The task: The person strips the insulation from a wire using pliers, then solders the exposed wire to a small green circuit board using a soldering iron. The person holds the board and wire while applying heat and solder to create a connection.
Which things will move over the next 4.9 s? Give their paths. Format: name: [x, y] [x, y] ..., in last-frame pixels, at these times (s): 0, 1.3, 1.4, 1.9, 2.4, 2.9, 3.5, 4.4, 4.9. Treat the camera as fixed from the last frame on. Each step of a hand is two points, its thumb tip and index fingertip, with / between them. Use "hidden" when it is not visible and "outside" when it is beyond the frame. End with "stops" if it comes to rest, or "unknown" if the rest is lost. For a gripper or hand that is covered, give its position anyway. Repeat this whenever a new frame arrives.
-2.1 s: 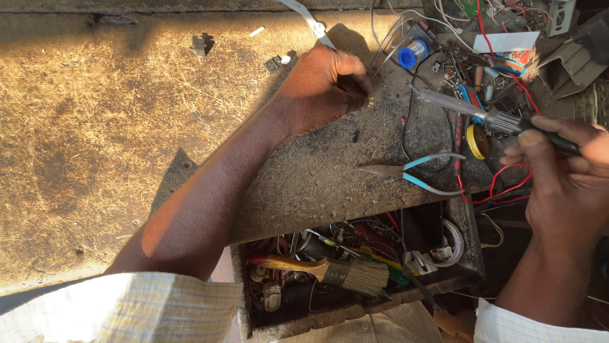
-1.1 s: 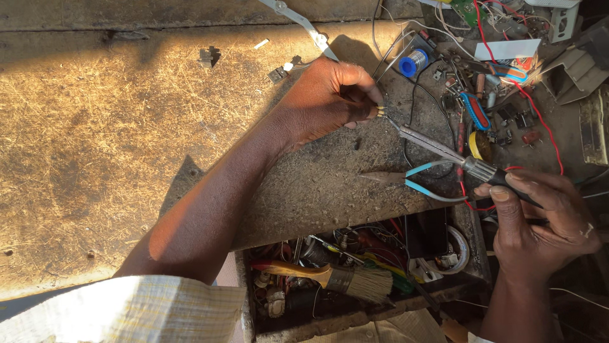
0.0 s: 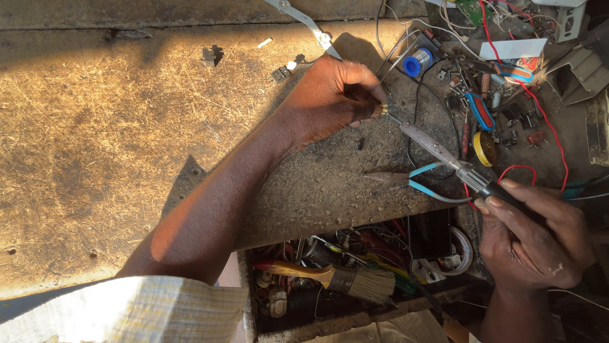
soldering iron with black handle: [473, 176] [479, 177] [476, 177] [471, 179] [472, 176] [479, 176] [470, 177] [490, 173] [476, 179]
right hand: [485, 198]/[494, 202] [489, 200]/[514, 200] [486, 199]/[508, 200] [481, 200]/[494, 202] [486, 199]/[499, 198] [487, 198]/[507, 198] [481, 198]/[492, 201] [500, 199]/[517, 198] [487, 203]/[510, 199]

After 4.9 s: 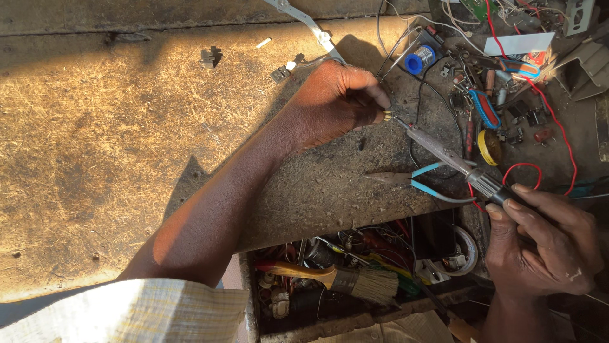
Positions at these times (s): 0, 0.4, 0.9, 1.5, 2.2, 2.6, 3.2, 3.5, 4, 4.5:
soldering iron with black handle: [481, 181] [478, 181] [508, 178] [505, 180] [482, 182] [477, 181] [480, 185] [608, 183] outside [581, 138]
left hand: [381, 117]/[383, 111] [380, 115]/[384, 110] [377, 115]/[385, 110] [379, 113]/[386, 106] [379, 117]/[383, 111] [380, 118]/[381, 112] [377, 119]/[381, 112] [373, 112]/[378, 105] [368, 110]/[370, 99] [380, 110]/[381, 107]
right hand: [493, 206]/[516, 202] [487, 203]/[512, 203] [520, 203]/[536, 200] [518, 206]/[534, 202] [490, 208]/[511, 206] [485, 207]/[507, 207] [490, 209]/[509, 210] outside outside [575, 166]/[588, 160]

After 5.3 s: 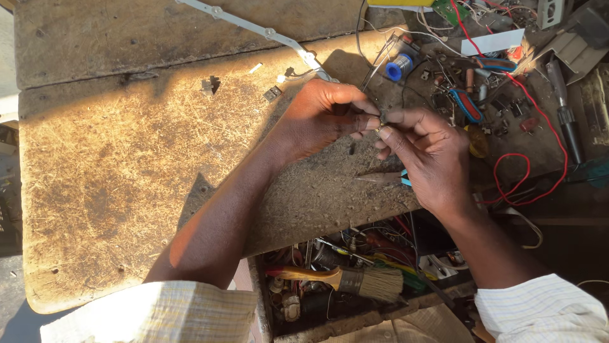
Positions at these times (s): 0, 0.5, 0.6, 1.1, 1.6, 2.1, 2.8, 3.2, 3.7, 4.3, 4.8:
small connector with yellow wires: [381, 124] [380, 121] [380, 122] [377, 127] [376, 116] [356, 94] [356, 91] [350, 76] [354, 73] [387, 82] [380, 84]
small green circuit board with wires: [449, 10] [449, 10] [449, 10] [449, 10] [449, 10] [453, 7] [457, 57] [459, 94] [380, 119] [403, 97] [403, 98]
left hand: [374, 123]/[378, 116] [366, 119]/[379, 107] [368, 121]/[378, 109] [369, 127]/[372, 116] [368, 113]/[374, 106] [350, 91]/[354, 85] [350, 90]/[354, 81] [341, 74]/[346, 65] [344, 71]/[349, 62] [375, 83]/[383, 74] [369, 82]/[382, 77]
right hand: [385, 132]/[385, 118] [389, 128]/[389, 120] [388, 129]/[388, 121] [385, 132]/[384, 127] [395, 124]/[398, 106] outside unknown

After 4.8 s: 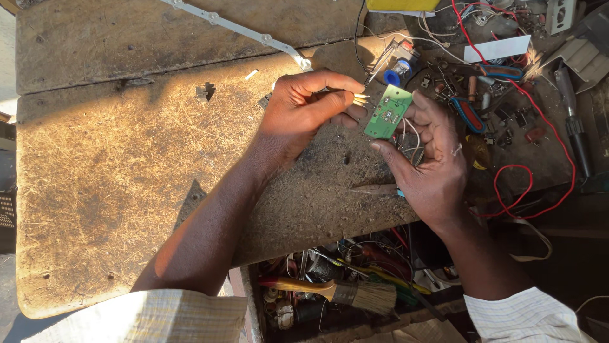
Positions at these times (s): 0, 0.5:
small connector with yellow wires: [360, 99] [336, 150]
left hand: [348, 97]/[362, 91] [336, 140]/[339, 138]
right hand: [375, 144]/[415, 93] [377, 146]/[416, 107]

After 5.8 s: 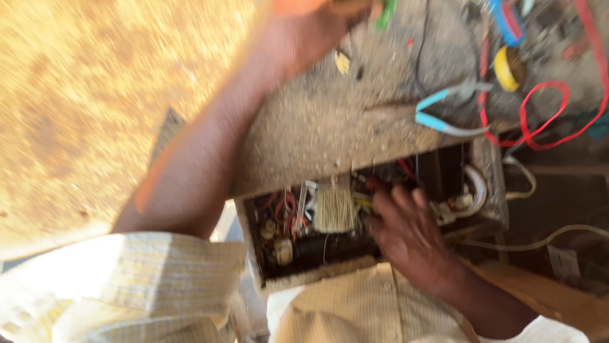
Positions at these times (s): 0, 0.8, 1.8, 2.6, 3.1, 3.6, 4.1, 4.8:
small green circuit board with wires: [384, 13] outside outside [379, 8] outside outside stops
blue and grey screwdriver: hidden [481, 49] outside outside [474, 30] [444, 57] [428, 58] [418, 65]
left hand: [356, 31]/[357, 12] [371, 25]/outside [377, 22]/outside [379, 33]/outside [389, 21]/outside [394, 18]/outside [395, 18]/outside [397, 18]/outside
right hand: [375, 232]/[372, 220] [447, 52]/outside [548, 59]/[584, 47] [572, 52]/outside [489, 45]/[479, 15] [431, 69]/[448, 47] [417, 74]/[420, 55] [412, 75]/[405, 66]

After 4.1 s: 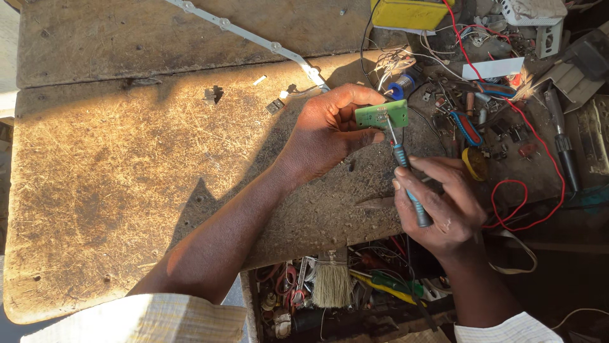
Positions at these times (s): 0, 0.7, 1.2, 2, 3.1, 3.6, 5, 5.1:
blue and grey screwdriver: [405, 171] [399, 175] [411, 170] [407, 166] [411, 161] [415, 164] [441, 158] [453, 152]
right hand: [399, 181]/[398, 171] [395, 181]/[387, 177] [406, 176]/[418, 164] [402, 179]/[396, 175] [420, 170]/[416, 157] [430, 173]/[423, 161] [449, 171]/[451, 161] [455, 169]/[463, 158]

